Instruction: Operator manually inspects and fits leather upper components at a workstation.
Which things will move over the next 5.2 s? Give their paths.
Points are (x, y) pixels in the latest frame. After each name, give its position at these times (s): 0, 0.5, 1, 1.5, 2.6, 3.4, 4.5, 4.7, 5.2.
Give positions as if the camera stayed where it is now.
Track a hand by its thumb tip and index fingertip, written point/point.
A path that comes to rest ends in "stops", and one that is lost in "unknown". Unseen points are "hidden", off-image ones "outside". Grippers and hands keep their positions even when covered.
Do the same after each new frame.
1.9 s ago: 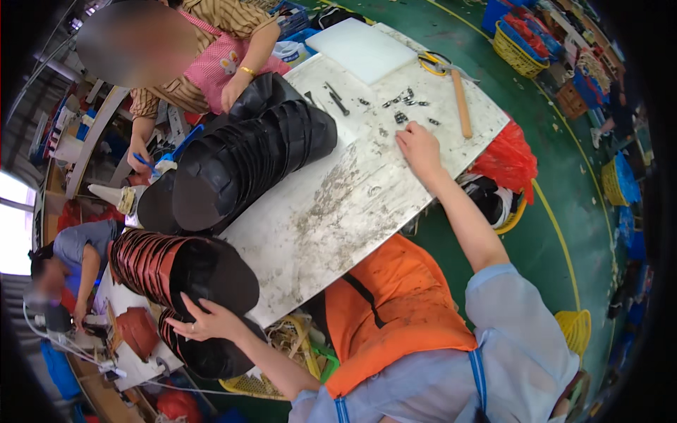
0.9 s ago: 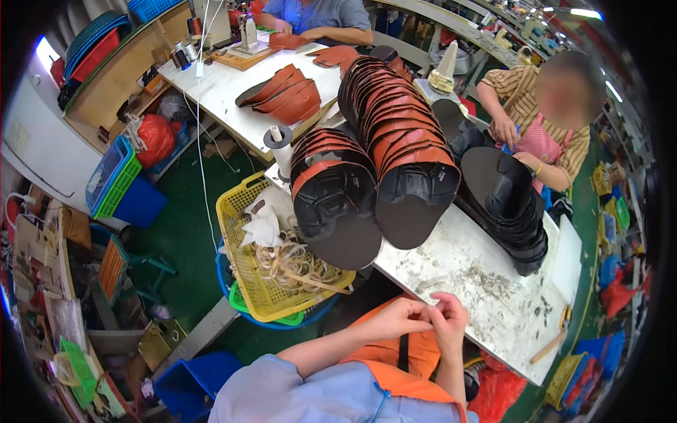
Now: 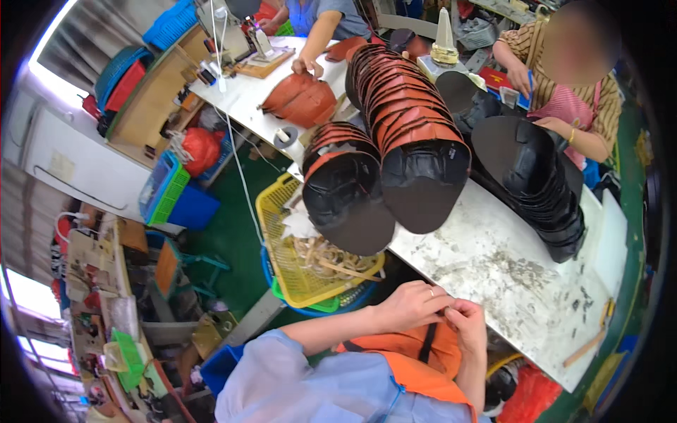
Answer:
brown leather shoe upper with black lining: (347, 201) (347, 201) (345, 199) (330, 206) (476, 257) (464, 249) (434, 237) (444, 255) (457, 264)
small dark metal buckle: (447, 304) (436, 298) (442, 293) (461, 302) hidden hidden (504, 298) (482, 285) (488, 287)
left hand: (440, 318)/(451, 301) (423, 305)/(432, 290) (351, 220)/(340, 187) (286, 198)/(282, 182) (440, 235)/(439, 216) (453, 243)/(454, 238) (452, 238)/(457, 226) (453, 247)/(462, 230) (440, 248)/(459, 232)
right hand: (445, 311)/(447, 314) (434, 308)/(436, 311) (441, 296)/(442, 300) (460, 302)/(461, 306) (440, 296)/(449, 293) (445, 296)/(451, 292) (497, 301)/(501, 296) (482, 293)/(486, 286) (482, 293)/(489, 282)

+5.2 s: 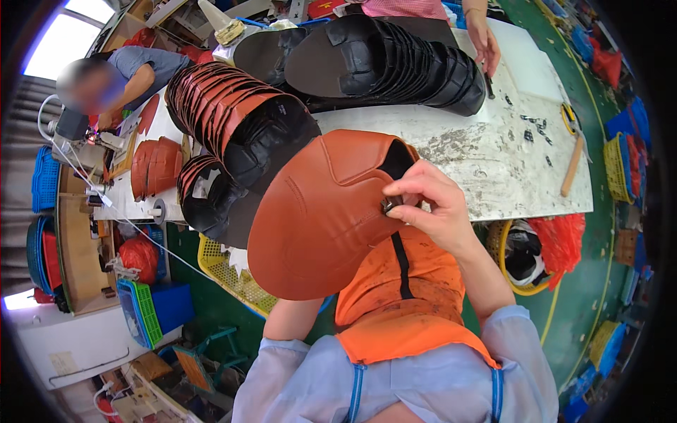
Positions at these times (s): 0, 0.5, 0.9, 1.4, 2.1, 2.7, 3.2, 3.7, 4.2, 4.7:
brown leather shoe upper with black lining: (330, 211) (332, 215) (324, 228) (318, 219) (368, 190) (366, 189) (365, 183) (374, 181) (378, 185) (379, 184)
small dark metal buckle: (391, 203) (392, 216) (383, 226) (342, 200) hidden hidden hidden hidden hidden hidden
left hand: (309, 207)/(326, 174) (331, 198)/(328, 163) (327, 231)/(312, 189) (343, 205)/(322, 167) (358, 187)/(360, 173) (351, 175)/(356, 168) (352, 170)/(354, 162) (371, 177)/(371, 169) (378, 193)/(375, 170) (389, 204)/(391, 180)
right hand: (391, 212)/(387, 198) (392, 223)/(391, 209) (385, 224)/(390, 178) (355, 214)/(340, 195) (376, 211)/(376, 205) (369, 210)/(364, 191) (365, 201)/(365, 191) (391, 184)/(381, 169) (398, 187)/(390, 180) (414, 205)/(401, 184)

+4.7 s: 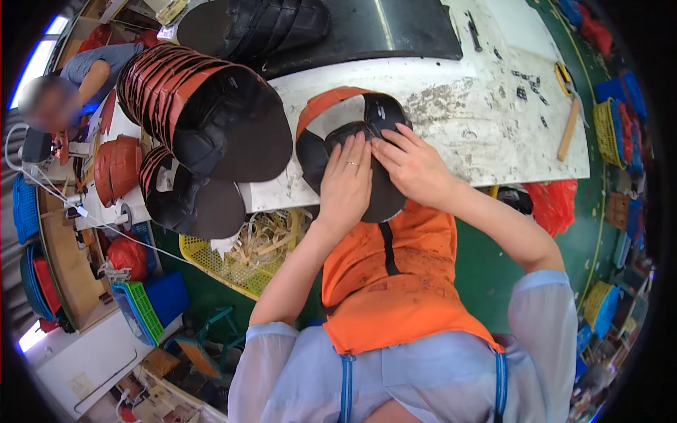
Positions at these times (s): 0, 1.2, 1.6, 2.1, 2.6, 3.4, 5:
brown leather shoe upper with black lining: (354, 153) (335, 185) (342, 203) (327, 217) (333, 219) (337, 147) (238, 142)
small dark metal buckle: hidden (368, 162) (366, 190) (363, 199) (360, 206) hidden hidden
left hand: (367, 174)/(367, 147) (266, 224)/(296, 165) (265, 242)/(304, 174) (270, 243)/(296, 193) (269, 240)/(295, 189) (359, 173)/(336, 140) (201, 205)/(186, 195)
right hand: (396, 174)/(380, 152) (421, 149)/(408, 109) (374, 213)/(385, 170) (365, 241)/(376, 216) (378, 232)/(372, 206) (399, 132)/(414, 102) (243, 118)/(245, 105)

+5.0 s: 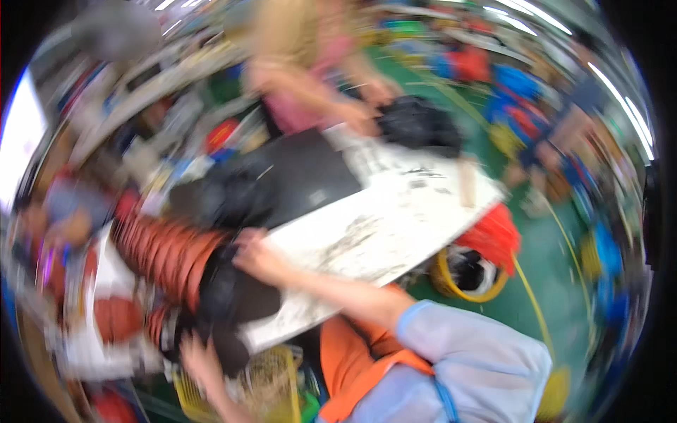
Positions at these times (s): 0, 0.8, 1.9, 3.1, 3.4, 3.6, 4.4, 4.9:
brown leather shoe upper with black lining: (239, 283) (242, 269) stops
brown leather shoe upper with black lining: (206, 341) (213, 322) (340, 286) (343, 281) (343, 281) (343, 281) (343, 281) (321, 312)
small dark metal buckle: hidden (426, 192) (399, 228) (367, 284) (370, 290) (374, 298) (360, 306) (380, 291)
left hand: (209, 341)/(193, 331) (197, 343)/(193, 337) (329, 288)/(328, 273) (366, 294)/(366, 293) (373, 304)/(372, 303) (373, 311)/(368, 295) (337, 277)/(336, 265) (323, 282)/(320, 278)
right hand: (240, 264)/(239, 254) (430, 194)/(435, 183) (405, 223)/(398, 223) (368, 277)/(362, 276) (371, 293)/(371, 294) (375, 302)/(378, 304) (362, 310)/(365, 304) (386, 297)/(383, 292)

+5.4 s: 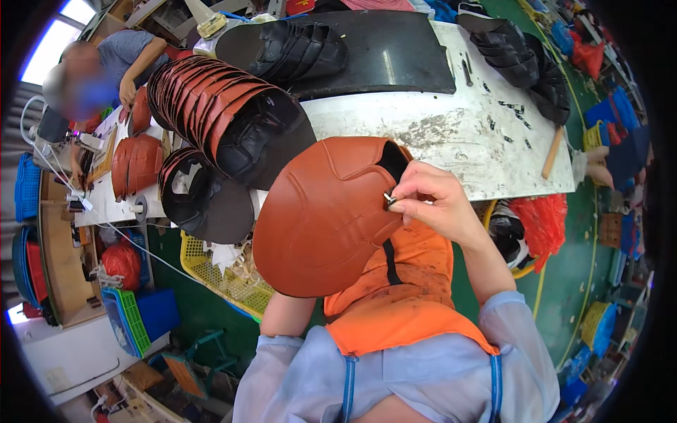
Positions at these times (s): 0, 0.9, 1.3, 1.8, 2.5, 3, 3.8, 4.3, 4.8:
brown leather shoe upper with black lining: (330, 215) (328, 212) (310, 213) (285, 219) (266, 204) (368, 172) (370, 165) (375, 163) (376, 159)
small dark metal buckle: (389, 200) (394, 202) (334, 193) (321, 193) (295, 172) hidden hidden hidden hidden
left hand: (356, 177)/(355, 172) (372, 170)/(372, 164) (351, 171)/(351, 164) (317, 172)/(317, 163) (304, 166)/(303, 156) (364, 169)/(362, 163) (368, 165)/(365, 160) (370, 157)/(367, 153) (370, 150)/(366, 149)
right hand: (397, 210)/(394, 205) (396, 210)/(397, 185) (360, 206)/(374, 145) (327, 210)/(310, 199) (377, 150)/(362, 132) (375, 184)/(372, 176) (381, 189)/(371, 173) (382, 184)/(372, 172) (373, 177)/(370, 166)

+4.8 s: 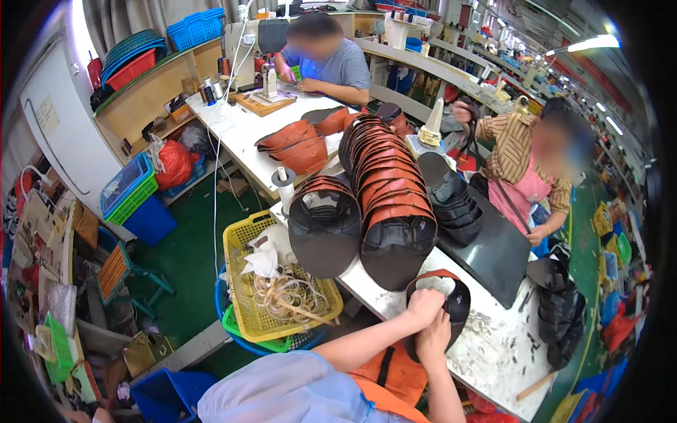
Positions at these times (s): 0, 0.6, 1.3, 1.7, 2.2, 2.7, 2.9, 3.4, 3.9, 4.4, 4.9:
brown leather shoe upper with black lining: (438, 312) (435, 315) (424, 317) (422, 320) (424, 313) (426, 324) stops
left hand: (436, 304)/(434, 301) (434, 311)/(433, 310) (424, 319)/(429, 312) (419, 327)/(428, 314) (422, 316)/(438, 303) (415, 332)/(426, 320) (411, 328)/(425, 317) (408, 334)/(418, 322) (417, 331)/(434, 307) (401, 353)/(426, 317) (401, 353)/(423, 320)
right hand: (425, 320)/(429, 313) (441, 326)/(448, 312) (433, 325)/(431, 319) (434, 330)/(431, 320) (435, 324)/(432, 316) (429, 349)/(431, 332) (427, 347)/(429, 330) (426, 323)/(428, 311) (407, 334)/(414, 319) (415, 346)/(421, 329) (419, 346)/(423, 331)

